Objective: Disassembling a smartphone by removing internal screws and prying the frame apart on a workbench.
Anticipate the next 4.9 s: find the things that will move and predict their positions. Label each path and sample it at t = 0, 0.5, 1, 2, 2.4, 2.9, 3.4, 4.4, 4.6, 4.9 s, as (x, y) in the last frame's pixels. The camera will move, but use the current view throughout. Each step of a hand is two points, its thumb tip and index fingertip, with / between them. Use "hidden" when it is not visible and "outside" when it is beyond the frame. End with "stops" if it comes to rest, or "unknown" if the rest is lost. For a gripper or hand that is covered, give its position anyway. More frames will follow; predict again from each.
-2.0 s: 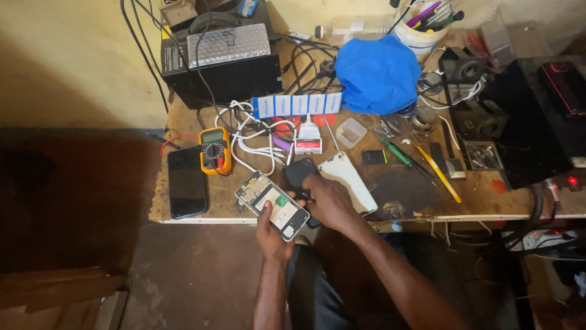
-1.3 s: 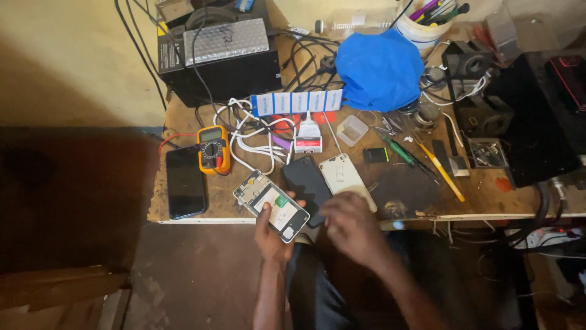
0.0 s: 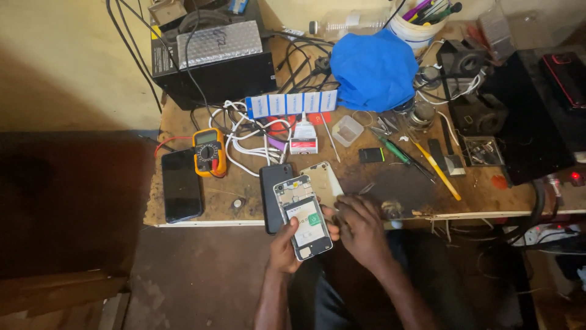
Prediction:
opened white smartphone: (303, 217) (307, 220) (321, 221) (327, 224) (329, 225) (324, 231) (331, 232) (337, 223) (337, 234) (331, 235)
white phone back cover: (324, 187) (347, 197) (352, 189) stops
green screwdriver: (396, 151) (396, 151) (396, 151) (408, 164) (406, 166) (402, 168) (397, 166) hidden hidden hidden
left hand: (296, 218)/(321, 204) (304, 217)/(325, 199) (320, 219)/(336, 201) (319, 219)/(350, 211) (318, 220)/(351, 214) (310, 220)/(348, 213) (306, 218)/(352, 221) (313, 211)/(344, 204) (312, 220)/(352, 215) (306, 223)/(345, 217)
right hand: (343, 219)/(335, 204) (359, 216)/(357, 204) (402, 170)/(406, 162) (419, 176)/(415, 170) (418, 174)/(414, 168) (415, 173)/(413, 168) (407, 171)/(412, 166) (384, 166)/(385, 161) (376, 160)/(383, 159) (375, 164)/(373, 165)

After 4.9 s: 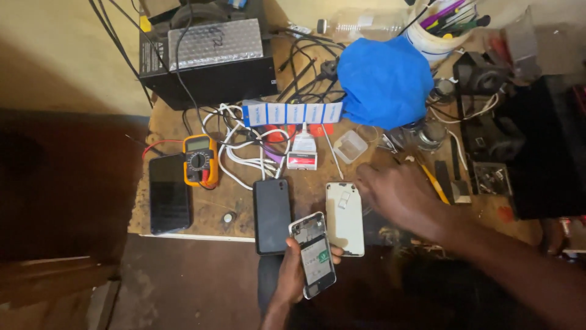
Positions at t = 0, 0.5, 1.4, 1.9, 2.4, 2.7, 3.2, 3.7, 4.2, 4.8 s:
opened white smartphone: (313, 255) (299, 233) (320, 240) (341, 251) (344, 254) (346, 256) (345, 256) (350, 263) (354, 264) (350, 258)
green screwdriver: hidden hidden (378, 202) (360, 231) (360, 228) (359, 224) (348, 223) (357, 218) stops
left hand: (289, 241)/(331, 236) (268, 214)/(321, 220) (285, 212)/(342, 224) (313, 220)/(349, 203) (315, 222)/(354, 207) (321, 224)/(351, 203) (318, 225)/(362, 230) (324, 228)/(370, 245) (330, 230)/(366, 234) (324, 227)/(366, 237)
right hand: (369, 186)/(367, 186) (375, 191)/(375, 177) (379, 210)/(377, 193) (367, 243)/(367, 229) (363, 240)/(364, 225) (357, 235)/(366, 222) (357, 234)/(360, 230) (360, 223)/(362, 219) (359, 228)/(363, 220) (362, 228)/(354, 218)

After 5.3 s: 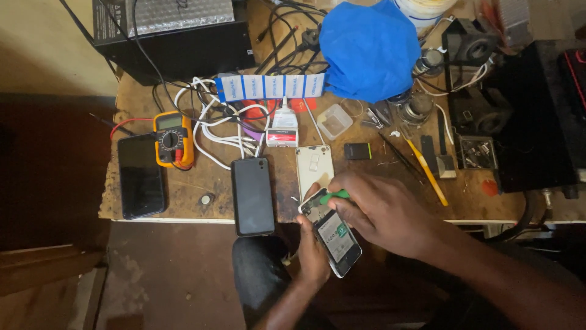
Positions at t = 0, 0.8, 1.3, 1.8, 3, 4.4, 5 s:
green screwdriver: (336, 195) (334, 207) (327, 203) (333, 203) (326, 200) (342, 185) (329, 193)
left hand: (298, 219)/(315, 190) (300, 218)/(336, 207) (299, 215)/(335, 207) (298, 214)/(337, 207) (299, 211)/(336, 200) (282, 209)/(330, 196) (283, 208)/(332, 197)
right hand: (333, 205)/(339, 198) (332, 214)/(330, 203) (342, 209)/(338, 208) (336, 204)/(340, 206) (343, 204)/(336, 208) (347, 192)/(343, 181) (348, 207)/(339, 201)

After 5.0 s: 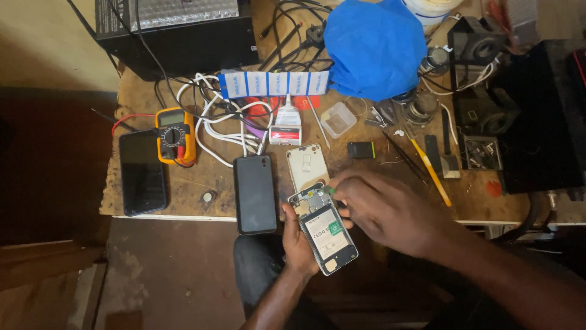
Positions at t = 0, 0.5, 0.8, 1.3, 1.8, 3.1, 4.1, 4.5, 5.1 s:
green screwdriver: (331, 191) (333, 189) (332, 191) (340, 193) stops
right hand: (351, 205)/(342, 199) (352, 198)/(345, 195) (349, 201)/(347, 197) (334, 201)/(342, 188) (352, 195)/(348, 189) (356, 198)/(340, 189) (341, 195)/(346, 186) (360, 194)/(348, 193) (356, 195)/(349, 190)

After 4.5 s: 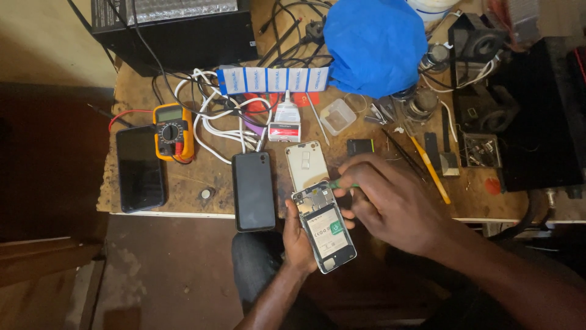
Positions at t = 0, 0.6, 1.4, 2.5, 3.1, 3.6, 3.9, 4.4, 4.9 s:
right hand: (360, 190)/(348, 189) (356, 192)/(348, 187) (350, 186)/(352, 187) (353, 192)/(347, 195) (354, 191)/(349, 193) (355, 193)/(346, 195) (353, 193)/(347, 195) (350, 203)/(347, 194) (342, 194)/(349, 183)

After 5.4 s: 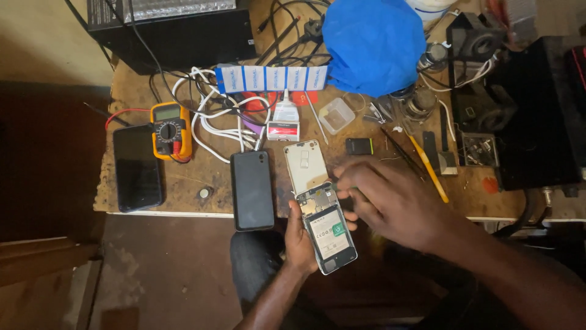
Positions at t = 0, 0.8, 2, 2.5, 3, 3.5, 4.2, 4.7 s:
green screwdriver: (337, 185) (341, 179) (351, 178) (348, 178) (346, 179) (344, 177) stops
left hand: (290, 202)/(345, 196) (286, 200)/(337, 188) (287, 203)/(340, 197) (286, 202)/(338, 190) (287, 202)/(343, 195) (285, 201)/(335, 188) (286, 201)/(343, 194) (286, 200)/(336, 188)
right hand: (357, 192)/(348, 189) (363, 184)/(355, 184) (341, 187)/(353, 172) (354, 185)/(345, 169) (356, 180)/(347, 176) (349, 180)/(354, 173) (362, 186)/(352, 178) (357, 185)/(348, 181)

